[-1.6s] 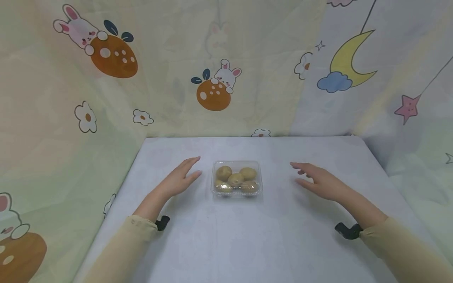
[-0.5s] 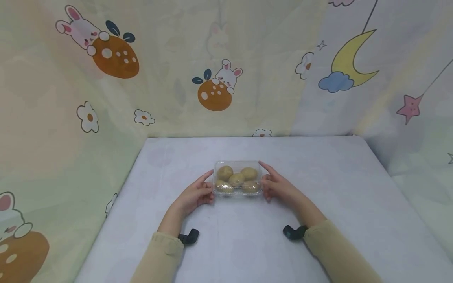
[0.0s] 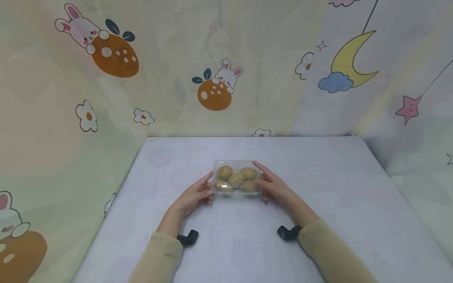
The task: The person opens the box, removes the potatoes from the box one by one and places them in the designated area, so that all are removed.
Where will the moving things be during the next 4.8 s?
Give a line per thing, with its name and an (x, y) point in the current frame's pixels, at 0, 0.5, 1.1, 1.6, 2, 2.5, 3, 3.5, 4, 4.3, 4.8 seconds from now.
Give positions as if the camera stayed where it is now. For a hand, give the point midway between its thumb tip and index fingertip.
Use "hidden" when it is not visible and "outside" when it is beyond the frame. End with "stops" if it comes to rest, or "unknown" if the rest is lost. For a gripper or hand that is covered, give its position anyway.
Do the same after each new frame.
right hand: (256, 173) (256, 173) (254, 174) (255, 174) (260, 172) (263, 176) (262, 179) (261, 177) (261, 174) (260, 172) (260, 168)

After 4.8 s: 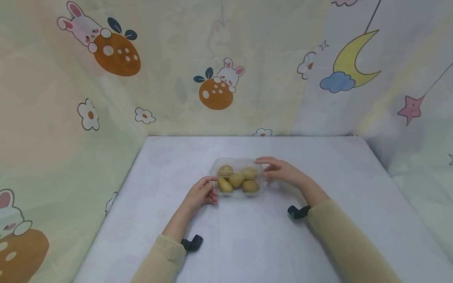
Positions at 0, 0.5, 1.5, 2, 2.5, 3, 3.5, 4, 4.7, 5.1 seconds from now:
right hand: (261, 168) (261, 159) (260, 146) (261, 151) (261, 152) (263, 148) (241, 159) (236, 174) (236, 178) (236, 179)

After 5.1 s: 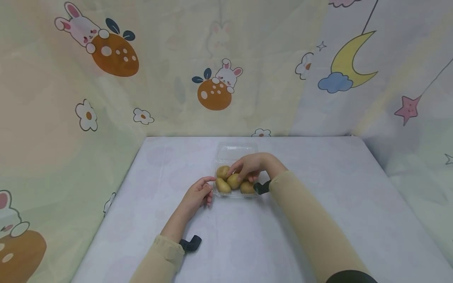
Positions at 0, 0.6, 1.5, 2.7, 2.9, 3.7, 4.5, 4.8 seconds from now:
small yellow potato: (234, 181) (235, 181) (237, 177) (260, 162) (268, 163) (281, 168) stops
right hand: (234, 179) (234, 180) (236, 175) (262, 161) (271, 161) (284, 166) stops

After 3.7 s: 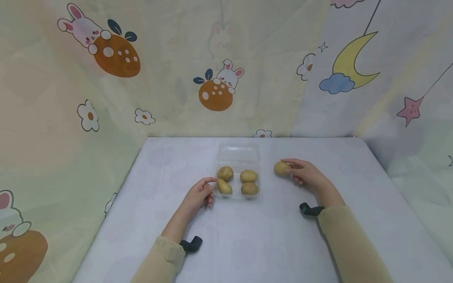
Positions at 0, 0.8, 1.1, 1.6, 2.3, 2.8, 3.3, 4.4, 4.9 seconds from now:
right hand: (285, 166) (286, 166) (286, 166) (284, 167) (285, 165) (285, 165) (285, 165) (282, 156) (271, 149)

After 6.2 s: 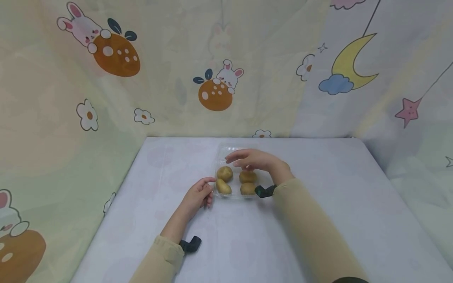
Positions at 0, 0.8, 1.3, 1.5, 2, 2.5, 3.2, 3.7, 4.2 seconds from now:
right hand: (231, 164) (226, 171) (226, 176) (225, 177) (224, 178) (224, 178) (224, 178) (224, 178) (227, 174)

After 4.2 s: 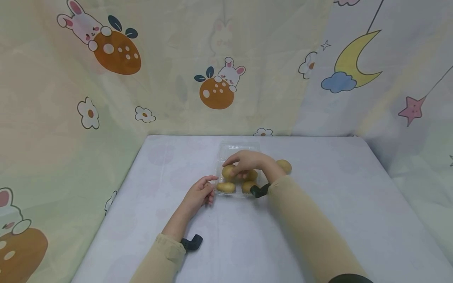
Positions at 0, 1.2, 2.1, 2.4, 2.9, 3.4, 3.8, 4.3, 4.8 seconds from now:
small yellow potato: (229, 171) (269, 163) (302, 166) (302, 169) stops
right hand: (228, 173) (270, 162) (305, 164) stops

